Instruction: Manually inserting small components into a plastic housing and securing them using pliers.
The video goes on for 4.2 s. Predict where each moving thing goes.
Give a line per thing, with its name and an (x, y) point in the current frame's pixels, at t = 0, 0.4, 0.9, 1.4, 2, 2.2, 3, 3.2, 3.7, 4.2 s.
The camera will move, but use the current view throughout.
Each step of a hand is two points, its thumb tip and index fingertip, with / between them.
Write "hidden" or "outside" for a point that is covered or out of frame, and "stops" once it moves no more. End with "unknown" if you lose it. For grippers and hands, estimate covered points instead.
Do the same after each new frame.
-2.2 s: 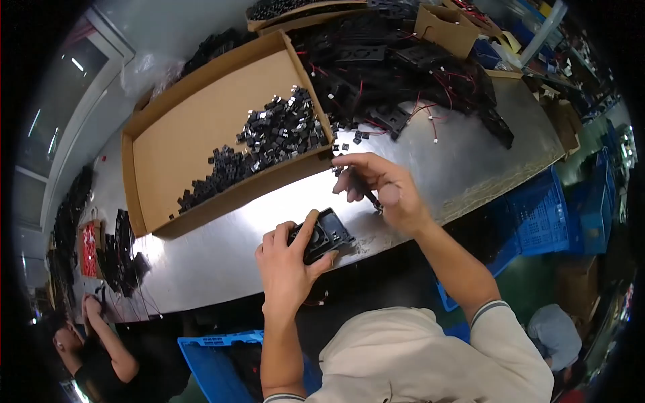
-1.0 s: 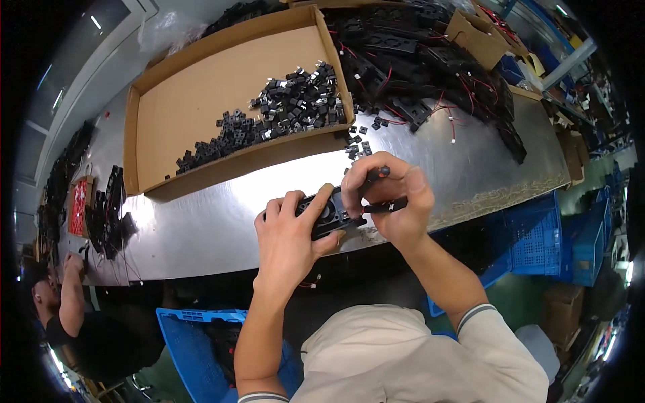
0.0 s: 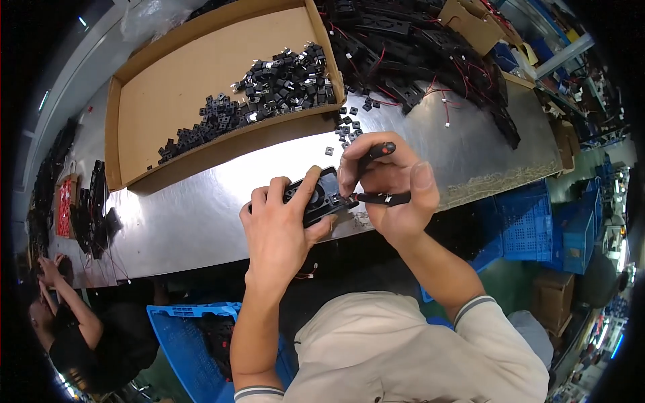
black-handled pliers: (369, 185) (368, 186) (367, 185) (364, 187) (363, 187) (361, 188) (362, 187) (360, 187) (368, 194) (342, 197)
right hand: (431, 159)/(348, 154) (431, 161)/(346, 153) (427, 161)/(345, 152) (421, 167)/(342, 154) (422, 164)/(343, 153) (420, 167)/(341, 152) (421, 165)/(341, 151) (419, 165)/(340, 151) (407, 172)/(347, 177) (366, 203)/(325, 217)

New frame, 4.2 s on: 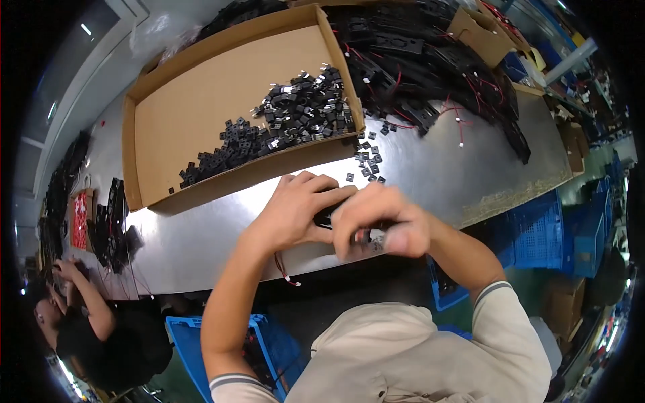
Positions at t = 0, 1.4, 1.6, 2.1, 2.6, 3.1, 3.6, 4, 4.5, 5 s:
black-handled pliers: (367, 233) (370, 214) (365, 213) (384, 224) (390, 197) (376, 206) (408, 242) (403, 226) (394, 231) (381, 208)
black plastic housing with wires: (326, 216) hidden (339, 226) (333, 222) stops
right hand: (389, 241)/(350, 248) (392, 194)/(346, 187) (383, 198)/(343, 187) (402, 226)/(369, 244) (442, 173)/(366, 191) (418, 174)/(352, 170) (434, 243)/(383, 231) (465, 225)/(389, 201) (443, 236)/(378, 201) (417, 165)/(369, 179)

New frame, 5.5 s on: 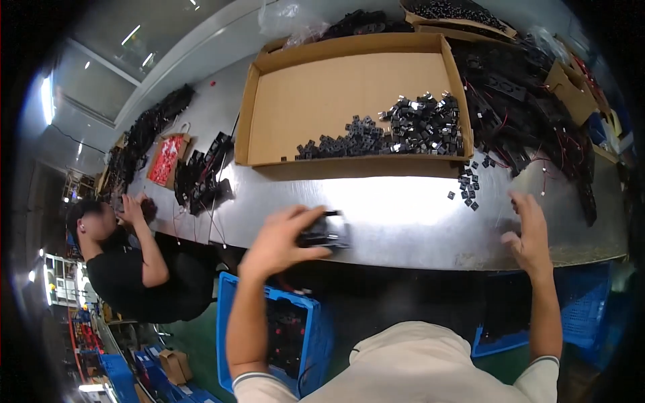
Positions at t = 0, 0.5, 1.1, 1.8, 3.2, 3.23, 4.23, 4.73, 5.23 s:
black-handled pliers: (513, 220) (541, 216) stops
black plastic housing with wires: hidden hidden hidden (441, 118) (405, 247) (404, 248) (387, 270) (374, 272) (397, 273)
small black component with metal pins: hidden hidden hidden hidden hidden hidden (458, 212) (449, 192) (445, 208)
left hand: (323, 252)/(322, 208) (272, 121)/(277, 104) (537, 112)/(536, 83) (432, 145)/(450, 134) (417, 265)/(399, 208) (419, 265)/(397, 209) (401, 265)/(382, 213) (388, 273)/(371, 221) (407, 272)/(397, 224)
right hand: (509, 229)/(516, 190) (476, 249)/(494, 207) (428, 265)/(373, 284) (493, 240)/(484, 218) (430, 211)/(409, 208) (425, 214)/(405, 211) (456, 220)/(452, 204) (450, 206)/(448, 191) (448, 190)/(444, 173)

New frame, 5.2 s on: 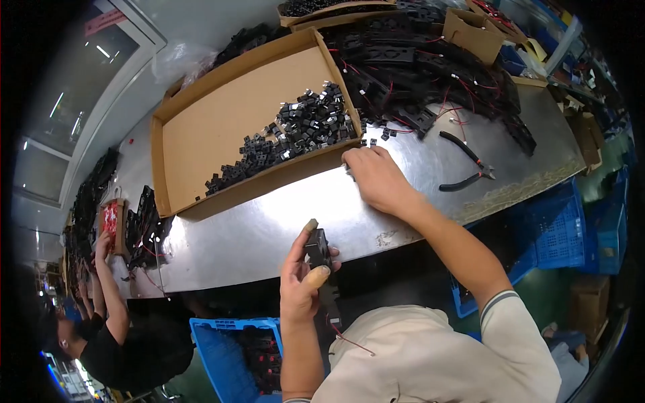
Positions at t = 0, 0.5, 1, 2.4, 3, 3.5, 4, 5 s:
black plastic housing with wires: (322, 272) (318, 255) (320, 257) (134, 146) (207, 194) (328, 220) (340, 225) (342, 227)
small black component with metal pins: (354, 194) (349, 217) (328, 240) hidden hidden hidden hidden hidden
left hand: (327, 270)/(312, 225) (315, 255)/(304, 217) (312, 258)/(307, 226) (99, 156)/(109, 123) (159, 198)/(177, 155) (335, 234)/(328, 213) (348, 242)/(336, 201) (348, 247)/(341, 204)
right hand: (359, 174)/(349, 159) (355, 230)/(344, 212) (340, 243)/(330, 232) (281, 308)/(260, 335) (279, 287)/(263, 274) (374, 225)/(363, 213) (362, 225)/(359, 218) (364, 227)/(363, 219)

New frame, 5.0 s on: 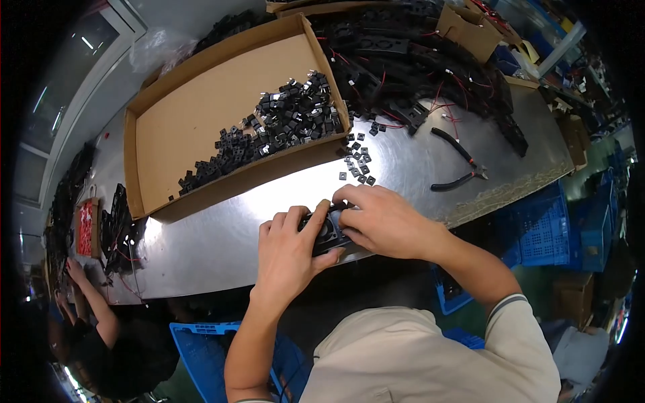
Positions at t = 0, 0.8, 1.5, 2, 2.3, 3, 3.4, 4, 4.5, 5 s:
black plastic housing with wires: (326, 231) (324, 228) (322, 233) (322, 228) (321, 229) (320, 230) (322, 233) (327, 229) (312, 237) (321, 230)
right hand: (350, 231)/(349, 222) (350, 226)/(349, 218) (348, 233)/(348, 223) (346, 228)/(346, 218) (344, 229)/(346, 220) (348, 231)/(346, 222) (347, 232)/(346, 223) (352, 182)/(352, 175) (317, 234)/(310, 220) (350, 234)/(345, 225)

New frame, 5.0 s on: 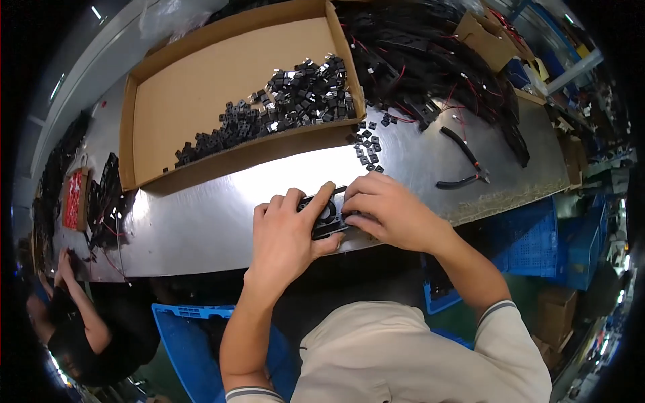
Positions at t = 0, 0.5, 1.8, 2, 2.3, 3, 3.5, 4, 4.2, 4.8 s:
black-handled pliers: (468, 165) (468, 165) (402, 188) (378, 199) (371, 201) (385, 207) (380, 211) stops
right hand: (354, 221)/(350, 212) (354, 229)/(353, 218) (471, 149)/(382, 167) (439, 171)/(355, 188) (440, 187)/(351, 196) (454, 200)/(364, 176) (444, 205)/(359, 178) (458, 201)/(363, 175) (454, 205)/(361, 175) (453, 207)/(362, 185)

